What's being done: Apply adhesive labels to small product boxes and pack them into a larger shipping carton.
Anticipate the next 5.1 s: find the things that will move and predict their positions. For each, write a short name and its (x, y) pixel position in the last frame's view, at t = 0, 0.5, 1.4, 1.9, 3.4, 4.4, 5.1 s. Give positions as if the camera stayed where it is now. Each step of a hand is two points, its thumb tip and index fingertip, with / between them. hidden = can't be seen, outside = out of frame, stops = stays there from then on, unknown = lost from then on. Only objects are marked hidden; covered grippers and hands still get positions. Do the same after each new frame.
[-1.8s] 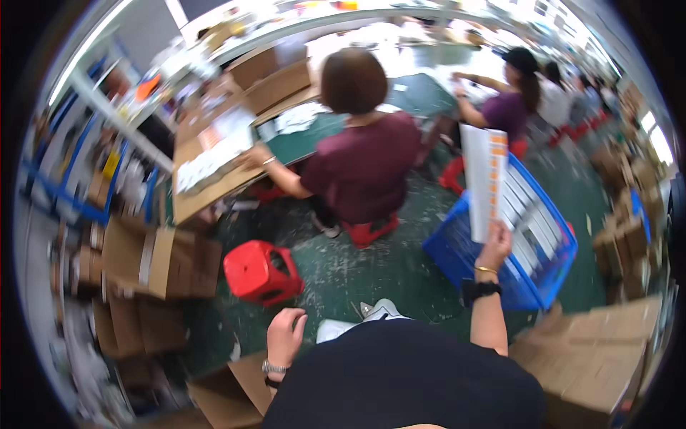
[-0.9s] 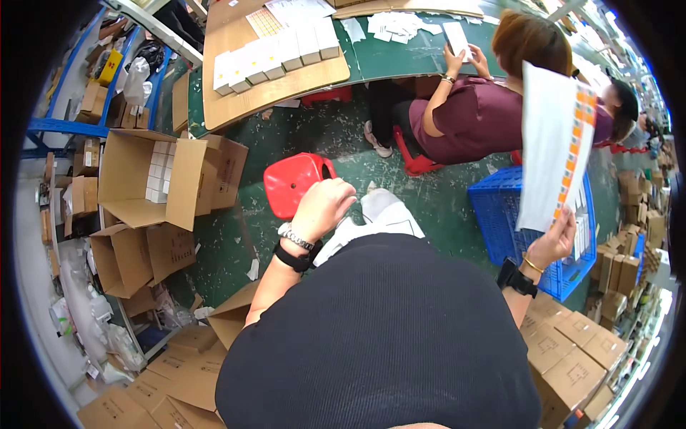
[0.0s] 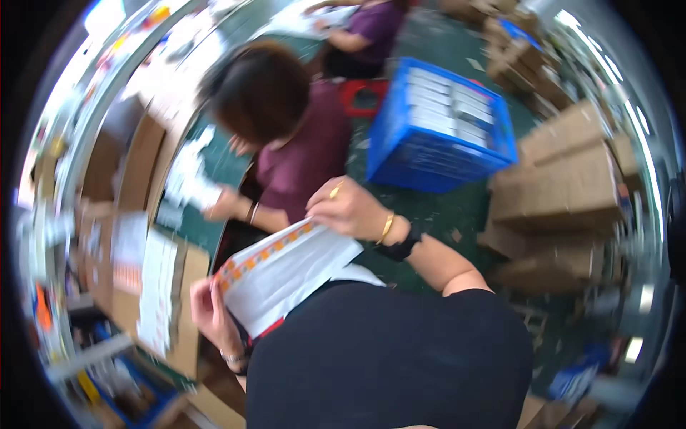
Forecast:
white backing sheet with orange labels: (284, 273) (285, 274) (231, 322) (204, 316) (221, 353) (221, 346) (220, 343)
small white product box: (202, 194) (202, 194) (202, 194) (202, 194) (176, 294) (177, 334) (179, 340)
left hand: (214, 285)/(214, 282) (236, 267)/(235, 264) (204, 322)/(205, 320) (188, 313)/(187, 310) (188, 348)/(183, 346) (199, 336)/(184, 328) (200, 342)/(188, 335)
right hand: (315, 221)/(314, 216) (275, 270)/(270, 256) (222, 299)/(217, 296) (195, 306)/(188, 302) (187, 317)/(168, 299) (195, 335)/(176, 316) (199, 338)/(180, 323)

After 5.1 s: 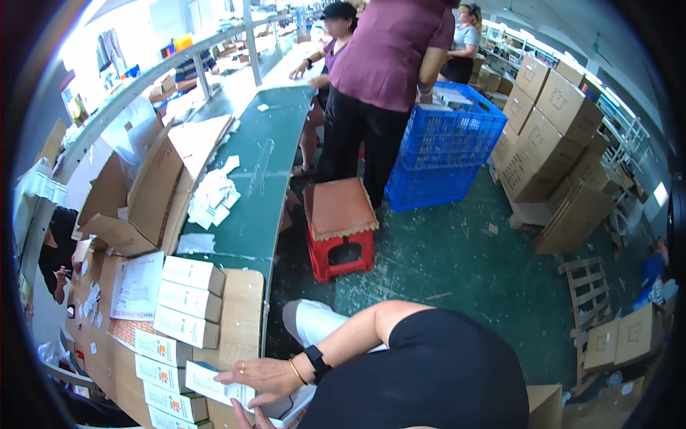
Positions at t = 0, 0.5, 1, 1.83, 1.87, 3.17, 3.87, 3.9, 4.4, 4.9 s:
left hand: (259, 409)/(235, 403) (269, 413)/(240, 404) stops

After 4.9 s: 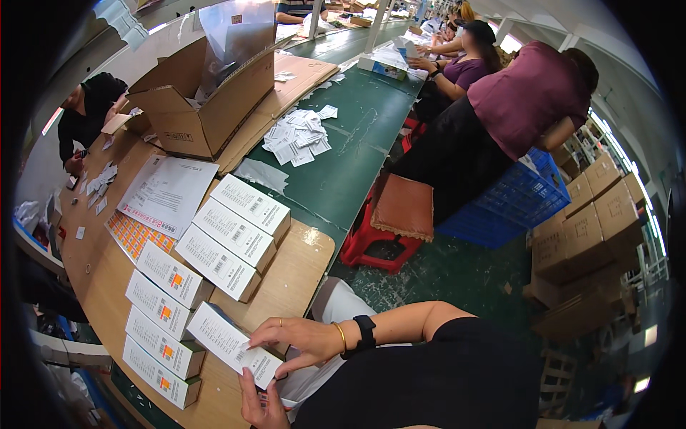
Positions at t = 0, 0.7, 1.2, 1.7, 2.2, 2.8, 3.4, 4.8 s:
white backing sheet with orange labels: (307, 383) (306, 381) (304, 381) (304, 382) (307, 385) (308, 398) (303, 397) (321, 389)
left hand: (266, 384)/(241, 370) (263, 383)/(239, 368) (263, 382)/(238, 367) (262, 382)/(239, 368) (263, 381)/(239, 366) (275, 377)/(253, 374) (278, 375)/(255, 371) (270, 372)/(249, 359)

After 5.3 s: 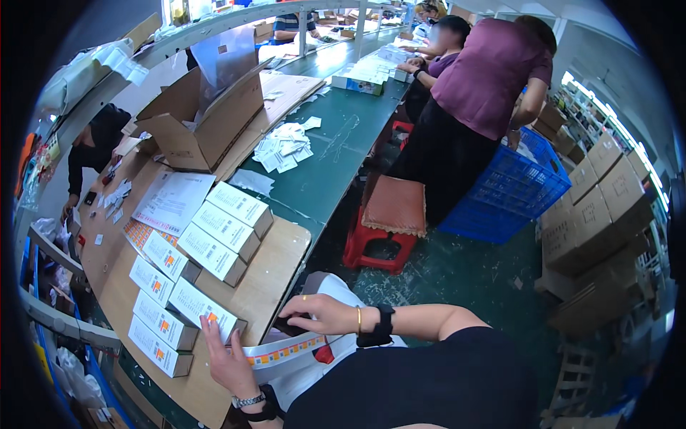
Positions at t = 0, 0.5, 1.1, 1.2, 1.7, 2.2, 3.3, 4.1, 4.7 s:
white backing sheet with orange labels: (287, 358) hidden hidden hidden hidden (461, 170) (593, 181) (596, 164) (579, 128)
small orange adhesive label: (212, 319) (211, 333) (213, 318) (212, 315) hidden hidden hidden hidden hidden
left hand: (234, 336)/(214, 322) (241, 352)/(213, 334) (200, 311)/(222, 324) (199, 314)/(224, 326) (213, 309)/(211, 324) (431, 127)/(427, 123) (592, 172)/(590, 172) (587, 153)/(586, 152) (574, 117)/(573, 116)
right hand: (292, 324)/(283, 315) (287, 268)/(281, 263) (341, 216)/(334, 215) (355, 194)/(348, 193) (387, 166)/(380, 167) (514, 167)/(508, 167) (610, 200)/(610, 200) (593, 159)/(592, 158) (578, 130)/(576, 128)

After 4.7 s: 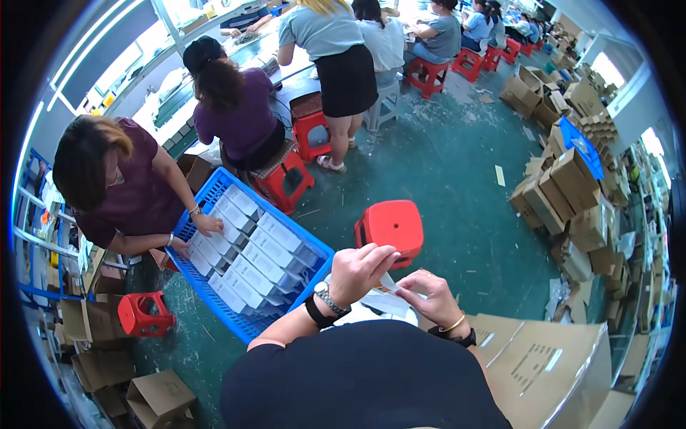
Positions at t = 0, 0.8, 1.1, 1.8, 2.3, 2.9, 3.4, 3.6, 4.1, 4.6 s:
white backing sheet with orange labels: (386, 295) (495, 203) (488, 154) (443, 103) (421, 79) (376, 79) (290, 88) (285, 93) (287, 78) (283, 58)
banded bundle of flat white boxes: hidden hidden hidden hidden hidden (271, 66) (271, 66) (271, 66) (279, 65) (289, 58)
left hand: (394, 258)/(391, 251) (487, 178)/(483, 162) (474, 139)/(472, 126) (419, 108)/(415, 98) (399, 82)/(397, 72) (350, 77)/(352, 72) (255, 87)/(256, 87) (251, 96)/(253, 100) (262, 80)/(264, 83) (269, 60)/(269, 60)
right hand: (399, 295)/(401, 285) (502, 197)/(503, 195) (493, 152)/(494, 149) (453, 88)/(446, 91) (451, 70)/(447, 75) (432, 34)/(421, 39) (309, 62)/(312, 60) (280, 68)/(289, 61) (280, 68)/(290, 60) (299, 54)/(300, 58)

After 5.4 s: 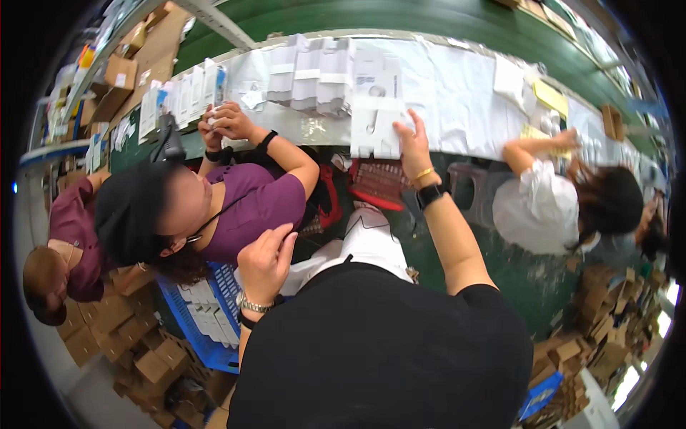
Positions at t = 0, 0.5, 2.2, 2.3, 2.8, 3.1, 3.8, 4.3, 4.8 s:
white backing sheet with orange labels: (311, 268) hidden outside outside outside outside outside (193, 407) (162, 377)
left hand: (290, 236)/(289, 228) (285, 287)/(282, 288) outside outside outside outside outside (175, 407)/(171, 401) (153, 377)/(153, 375)
right hand: (397, 122)/(401, 111) (344, 237)/(347, 237) (375, 427)/(373, 427) outside outside outside outside/(234, 427) (187, 397)/(185, 396) (155, 369)/(153, 368)

